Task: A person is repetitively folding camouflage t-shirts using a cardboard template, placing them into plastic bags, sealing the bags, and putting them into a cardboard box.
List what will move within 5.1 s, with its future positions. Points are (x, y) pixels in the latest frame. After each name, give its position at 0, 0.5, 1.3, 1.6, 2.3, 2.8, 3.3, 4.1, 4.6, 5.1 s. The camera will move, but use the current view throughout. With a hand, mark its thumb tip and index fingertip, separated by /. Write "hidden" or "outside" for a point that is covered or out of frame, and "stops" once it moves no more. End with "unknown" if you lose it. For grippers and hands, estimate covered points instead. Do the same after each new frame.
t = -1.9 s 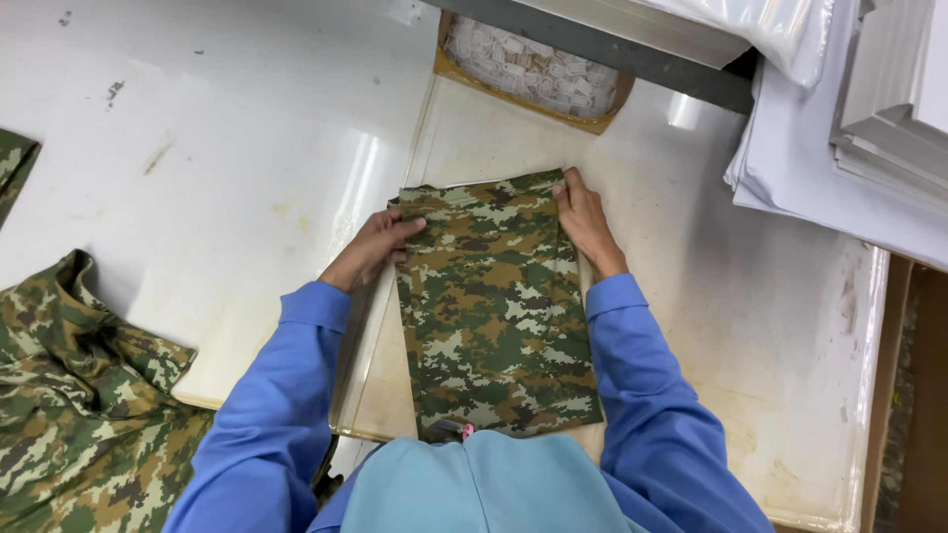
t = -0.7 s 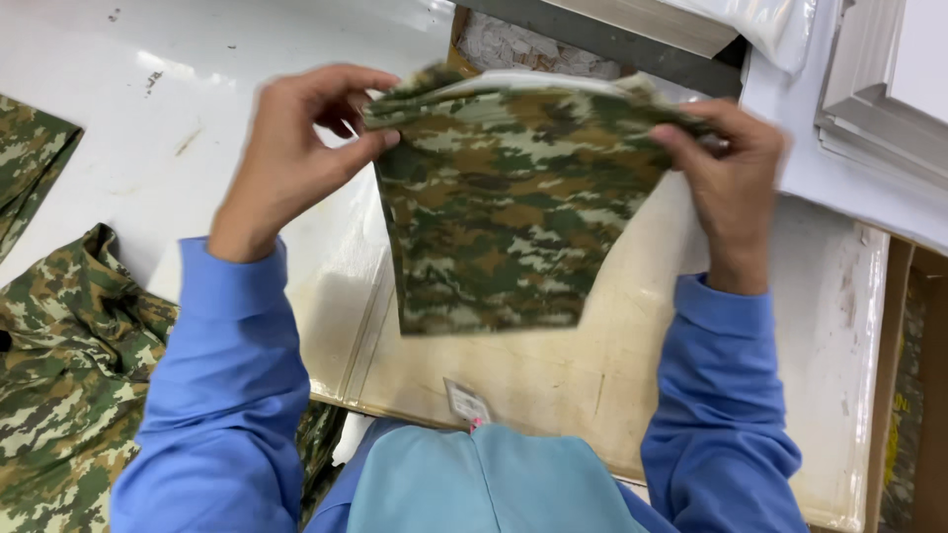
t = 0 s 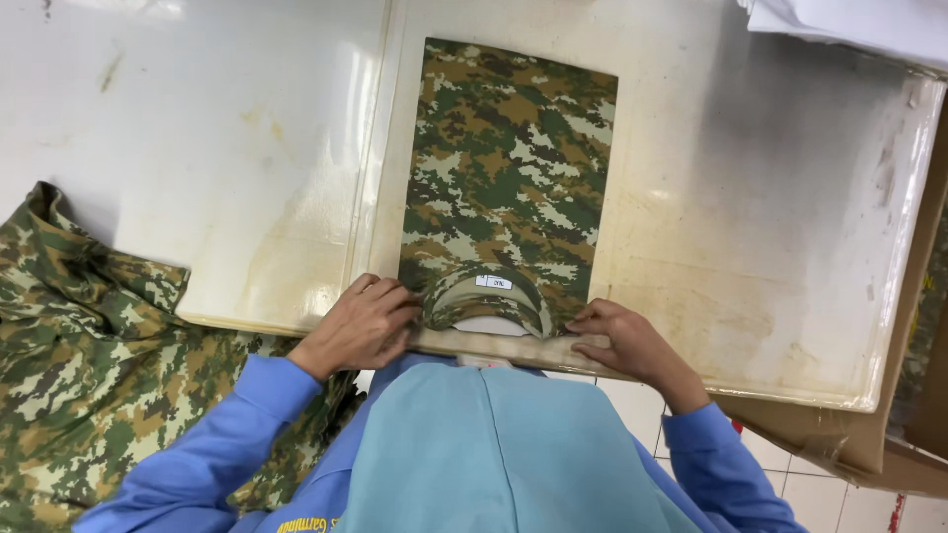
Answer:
folded camouflage t-shirt: (508, 190) (498, 211) (498, 216) (497, 222) (503, 236) stops
clear plastic bag with yellow emblem: hidden hidden outside outside outside (233, 302) (132, 376) (490, 299) (531, 231) (833, 8)
left hand: (408, 337)/(416, 322) (473, 349)/(482, 344) (483, 351)/(494, 342) (454, 364)/(484, 339) (420, 312)/(426, 249) (199, 330)/(187, 323) (286, 364)/(123, 339) (658, 241)/(629, 221) (551, 124)/(622, 70) outside
right hand: (578, 350)/(572, 338) (496, 142)/(494, 102) outside outside outside (418, 249)/(418, 247) (304, 343)/(371, 326) (603, 234)/(646, 208) (678, 115)/(677, 125) outside

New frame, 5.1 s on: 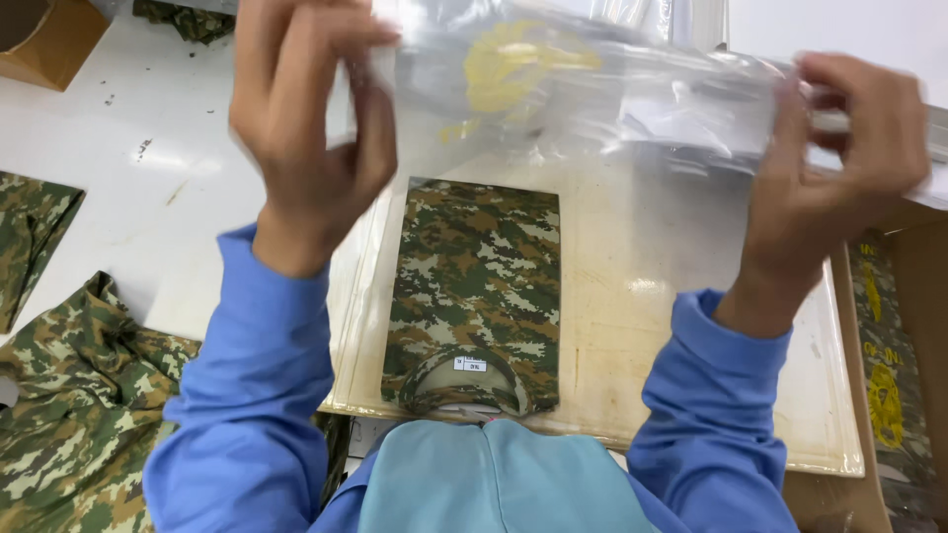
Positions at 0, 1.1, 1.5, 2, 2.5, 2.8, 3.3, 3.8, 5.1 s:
clear plastic bag with yellow emblem: (563, 89) (483, 282) (505, 269) (518, 251) (459, 232) (445, 255) (439, 251) (478, 241) (490, 130)
left hand: (358, 72)/(376, 80) (419, 344)/(426, 339) (410, 360)/(415, 355) (470, 314)/(467, 271) (449, 265)/(463, 256) (471, 316)/(491, 291) (465, 305)/(481, 295) (376, 205)/(377, 188) (447, 181)/(444, 177)
right hand: (785, 96)/(779, 92) (477, 337)/(470, 304) (613, 206)/(622, 194) (474, 318)/(470, 257) (546, 284)/(538, 272) (533, 291)/(532, 292) (526, 312)/(523, 313) (605, 190)/(586, 181) (575, 212)/(576, 205)

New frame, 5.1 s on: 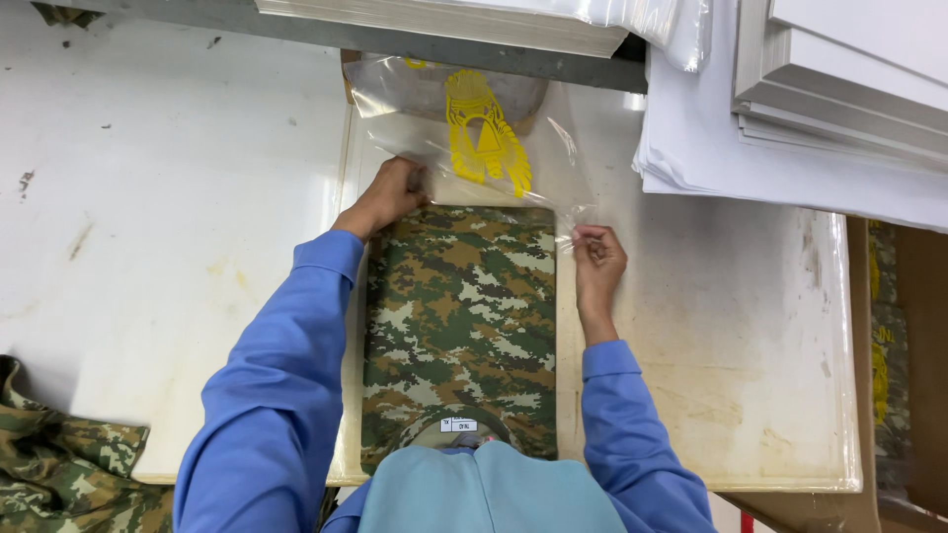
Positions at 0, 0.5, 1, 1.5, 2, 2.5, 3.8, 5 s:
folded camouflage t-shirt: (461, 329) (461, 329) (442, 335) (435, 350) (441, 343) (455, 342) (461, 368) (487, 379)
clear plastic bag with yellow emblem: (474, 141) (460, 148) (451, 153) (443, 158) (442, 162) (450, 181) (464, 356) (489, 384)
left hand: (424, 202)/(420, 196) (381, 213)/(383, 169) (371, 262)/(355, 257) (377, 253)/(379, 244) (373, 260)/(366, 256) (357, 314)/(368, 303) (380, 525)/(375, 494) (424, 518)/(421, 502)
right hand: (580, 244)/(581, 237) (539, 288)/(533, 284) (383, 247)/(375, 221) (372, 215)/(371, 214) (426, 273)/(414, 262) (548, 325)/(528, 320) (551, 490)/(568, 501) (600, 532)/(582, 515)

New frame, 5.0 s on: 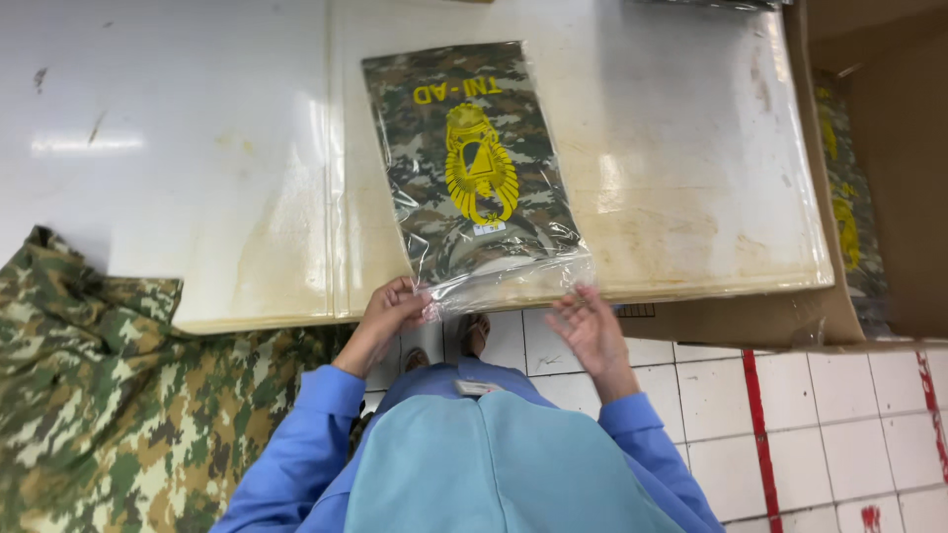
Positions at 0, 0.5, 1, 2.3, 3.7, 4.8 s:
folded camouflage t-shirt: (471, 170) (588, 266) outside hidden hidden hidden
clear plastic bag with yellow emblem: (474, 178) (595, 273) outside hidden hidden hidden
loose camouflage t-shirt: (133, 407) (133, 407) (133, 407) (133, 407) (166, 464) (323, 163)
left hand: (435, 308)/(431, 299) (553, 407)/(571, 395) (658, 254)/(643, 207) (394, 277)/(367, 264) (114, 407)/(114, 402) (260, 325)/(219, 316)
right hand: (591, 294)/(575, 293) (647, 343)/(652, 345) outside (719, 127)/(722, 114) (125, 375)/(102, 375) (367, 128)/(356, 118)

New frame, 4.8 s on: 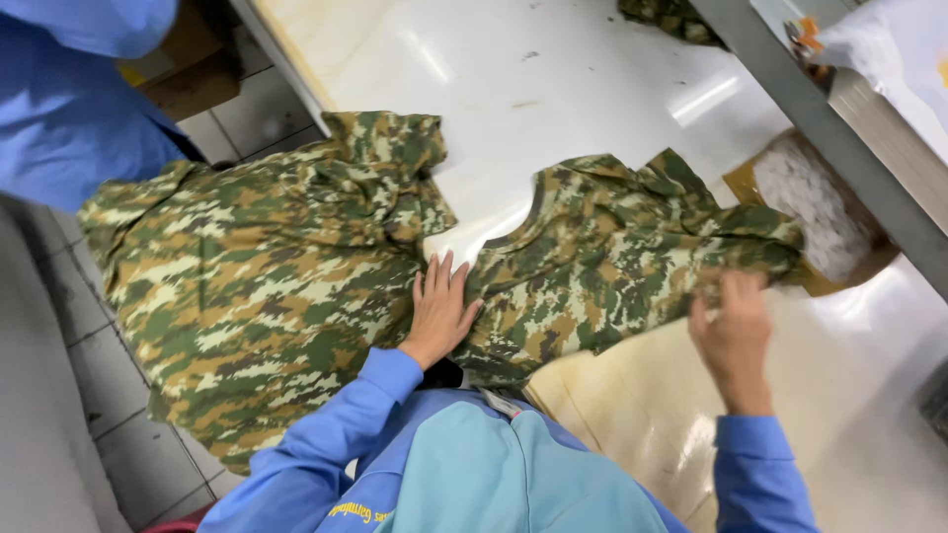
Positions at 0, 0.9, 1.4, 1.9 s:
loose camouflage t-shirt: (607, 259) (901, 437) (842, 384) (812, 358)
left hand: (481, 308)/(469, 274) (620, 239)/(646, 225) unknown
right hand: (700, 299)/(704, 288) outside unknown

